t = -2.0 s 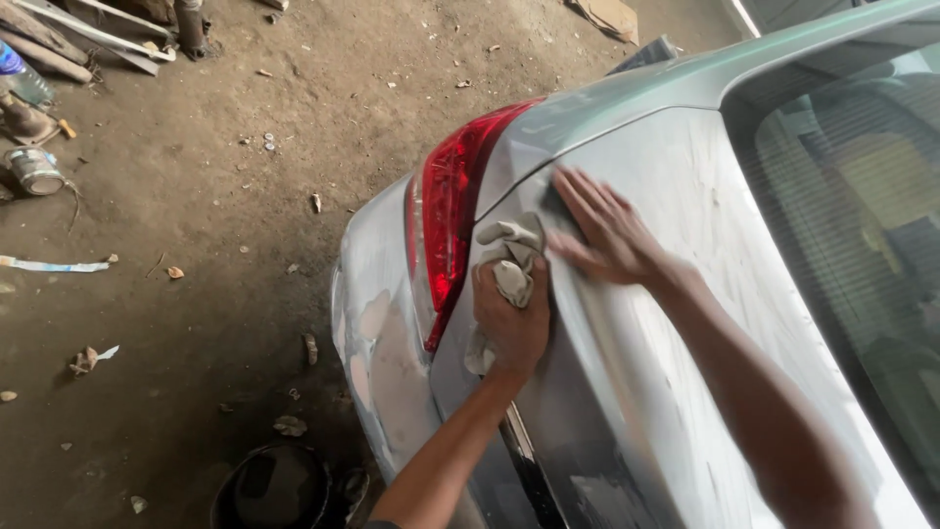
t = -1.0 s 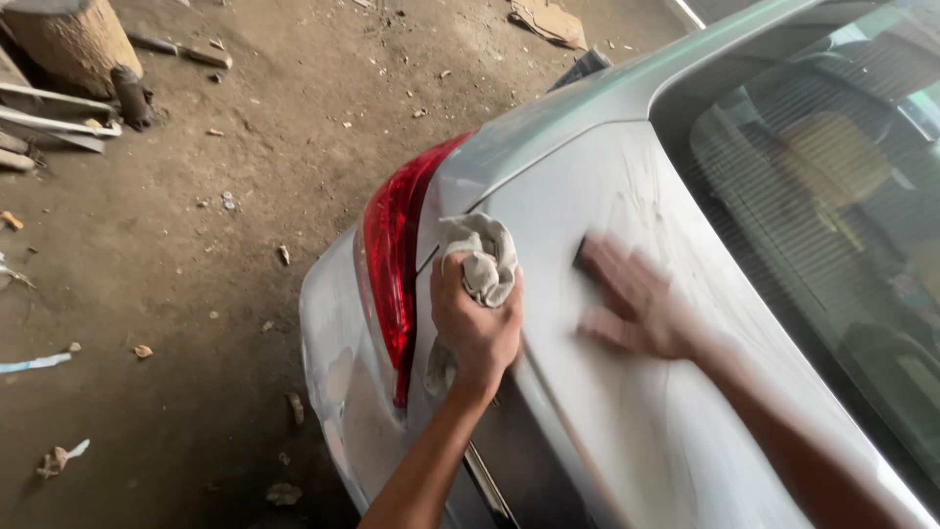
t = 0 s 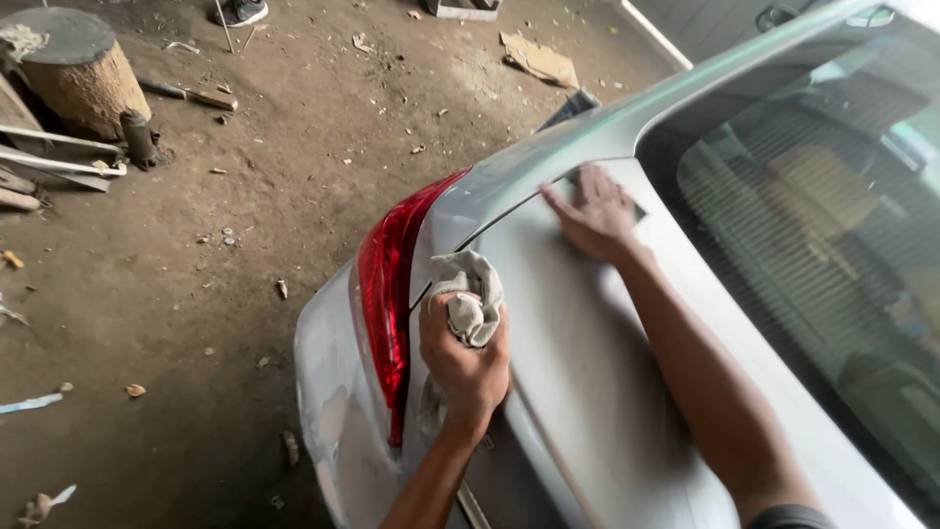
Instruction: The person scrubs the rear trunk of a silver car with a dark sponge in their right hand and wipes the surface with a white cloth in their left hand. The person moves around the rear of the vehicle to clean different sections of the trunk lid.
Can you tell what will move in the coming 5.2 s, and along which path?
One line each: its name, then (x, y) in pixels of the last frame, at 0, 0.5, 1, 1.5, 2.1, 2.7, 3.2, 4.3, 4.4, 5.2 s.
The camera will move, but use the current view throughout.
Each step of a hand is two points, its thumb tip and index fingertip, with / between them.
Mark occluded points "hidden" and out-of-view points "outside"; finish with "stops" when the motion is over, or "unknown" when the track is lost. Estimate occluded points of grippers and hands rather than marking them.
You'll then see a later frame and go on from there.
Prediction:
white cloth: (466, 298) (450, 290) (499, 298) (510, 290) (517, 291) (523, 287) (526, 283) (535, 296) (530, 293) (524, 286)
dark flat sanding sponge: (602, 194) (546, 242) (597, 328) (675, 523) (734, 441) (737, 333) (706, 414) (672, 227) (673, 232) (711, 354)
left hand: (503, 310)/(475, 305) (481, 292)/(450, 286) (527, 314)/(498, 280) (538, 317)/(535, 284) (555, 314)/(539, 283) (563, 318)/(544, 286) (566, 310)/(544, 277) (561, 320)/(542, 293) (557, 319)/(539, 298) (552, 313)/(534, 294)
right hand: (545, 203)/(583, 168) (498, 276)/(520, 214) (584, 398)/(588, 314) outside/(655, 480) (704, 476)/(721, 389) (687, 355)/(731, 300) (708, 462)/(710, 396) (680, 256)/(683, 222) (679, 255)/(679, 221) (736, 353)/(714, 317)

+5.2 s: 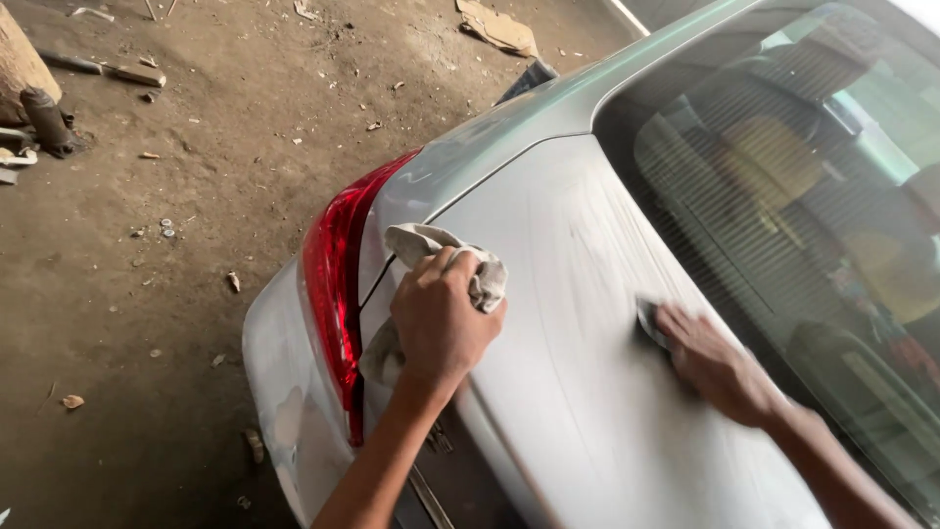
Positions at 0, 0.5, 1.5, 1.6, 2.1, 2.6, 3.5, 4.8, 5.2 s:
white cloth: (464, 264) (464, 255) (465, 255) (463, 250) (471, 257) (463, 251) (461, 260) (460, 249) (457, 237)
dark flat sanding sponge: (654, 322) (668, 328) (541, 261) (560, 344) (546, 223) (580, 171) (686, 410) (660, 379) (573, 220)
left hand: (494, 291)/(474, 273) (498, 285)/(479, 265) (495, 278)/(475, 260) (497, 276)/(475, 259) (504, 278)/(479, 260) (525, 258)/(479, 261) (501, 263)/(468, 264) (499, 253)/(472, 255) (496, 245)/(468, 247)
right hand: (677, 320)/(657, 286) (680, 345)/(669, 300) (541, 319)/(550, 247) (555, 395)/(558, 302) (532, 262)/(527, 207) (523, 189)/(555, 146) (650, 450)/(667, 367) (626, 430)/(632, 333) (556, 266)/(540, 225)

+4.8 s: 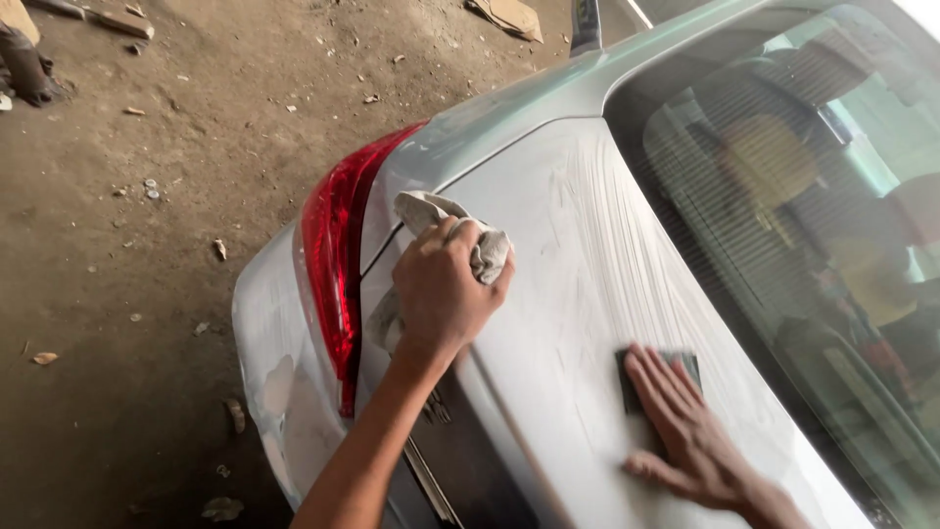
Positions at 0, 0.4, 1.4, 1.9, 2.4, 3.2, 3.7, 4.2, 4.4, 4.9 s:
white cloth: (470, 238) (466, 225) (468, 216) (464, 214) (462, 223) (382, 272) (382, 257) (395, 230) (405, 238) (423, 217)
dark flat sanding sponge: (655, 379) (580, 216) (575, 157) (553, 169) (568, 317) (470, 191) (496, 275) (501, 221) (554, 164) (568, 268)
left hand: (509, 245)/(481, 245) (505, 236)/(477, 236) (506, 237)/(477, 234) (509, 224)/(476, 230) (511, 223)/(475, 236) (417, 265)/(393, 279) (412, 246)/(392, 253) (432, 221)/(404, 224) (437, 221)/(409, 227) (465, 230)/(417, 207)
right hand: (619, 427)/(630, 333) (558, 261)/(547, 219) (544, 191)/(569, 143) (530, 218)/(529, 168) (540, 369)/(545, 291) (435, 244)/(448, 172) (473, 339)/(476, 253) (468, 262)/(468, 196) (511, 181)/(527, 138) (539, 314)/(550, 244)

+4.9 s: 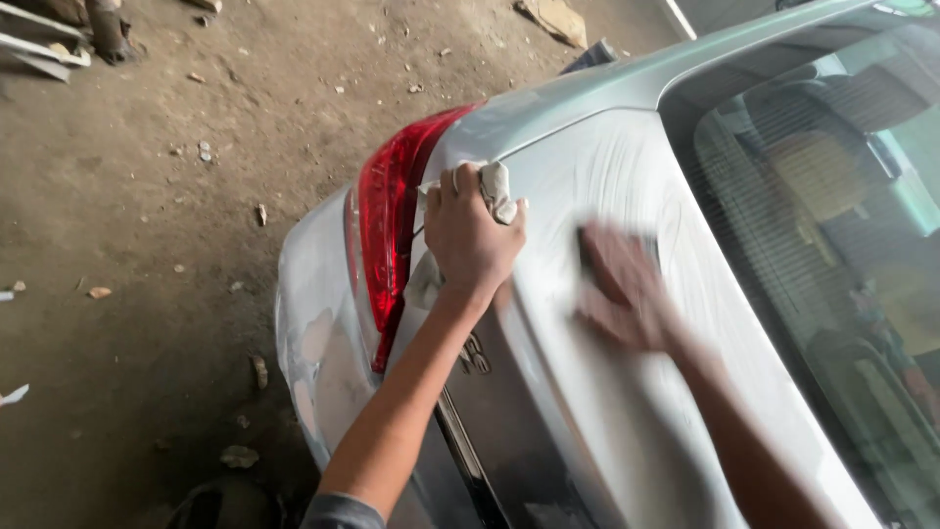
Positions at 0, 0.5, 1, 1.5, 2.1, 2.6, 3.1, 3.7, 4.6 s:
white cloth: (486, 188) (499, 181) (521, 224) (526, 241) (520, 239) (507, 236) (513, 236) (519, 250) (489, 221)
dark flat sanding sponge: (617, 256) (583, 246) (652, 278) (697, 486) (821, 497) outside (661, 525) (635, 497) (581, 337)
left hand: (525, 204)/(483, 177) (539, 184)/(496, 180) (545, 260)/(534, 237) (550, 267)/(532, 247) (543, 262)/(519, 247) (532, 257)/(510, 243) (533, 252)/(513, 230) (535, 250)/(513, 232) (514, 213)/(498, 210)
right hand: (584, 298)/(600, 231) (533, 321)/(538, 237) (616, 328)/(630, 270) outside/(667, 459) (749, 507)/(791, 453) outside outside/(630, 481) outside/(608, 452) (549, 427)/(556, 319)

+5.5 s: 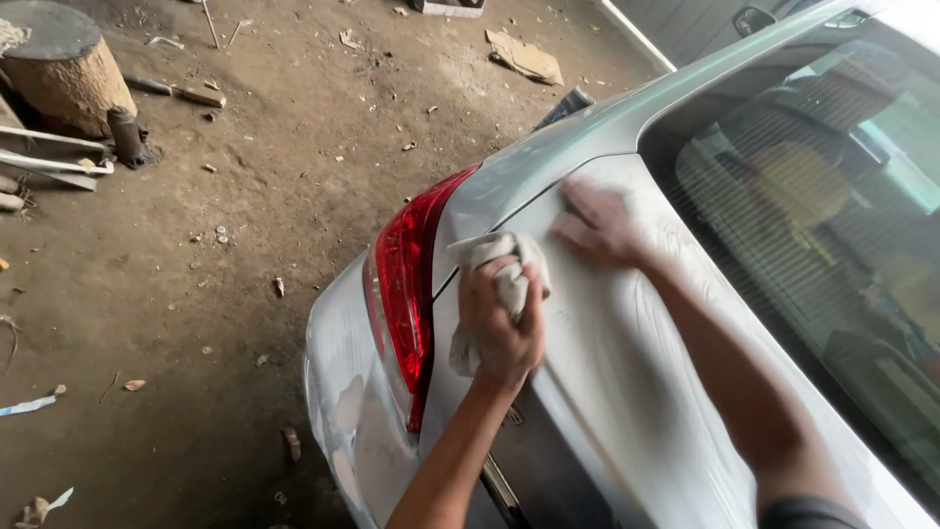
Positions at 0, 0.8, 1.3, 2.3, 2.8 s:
white cloth: (502, 270) (531, 277) (534, 282) (495, 278) (442, 328)
dark flat sanding sponge: hidden (760, 381) (787, 380) (581, 239) (613, 231)
left hand: (528, 271)/(507, 262) (563, 295)/(542, 281) (562, 294)/(541, 288) (523, 267)/(499, 267) (437, 313)/(443, 307)
right hand: (553, 240)/(552, 195) (706, 396)/(720, 328) (724, 401)/(742, 328) (557, 263)/(560, 209) (550, 269)/(566, 213)

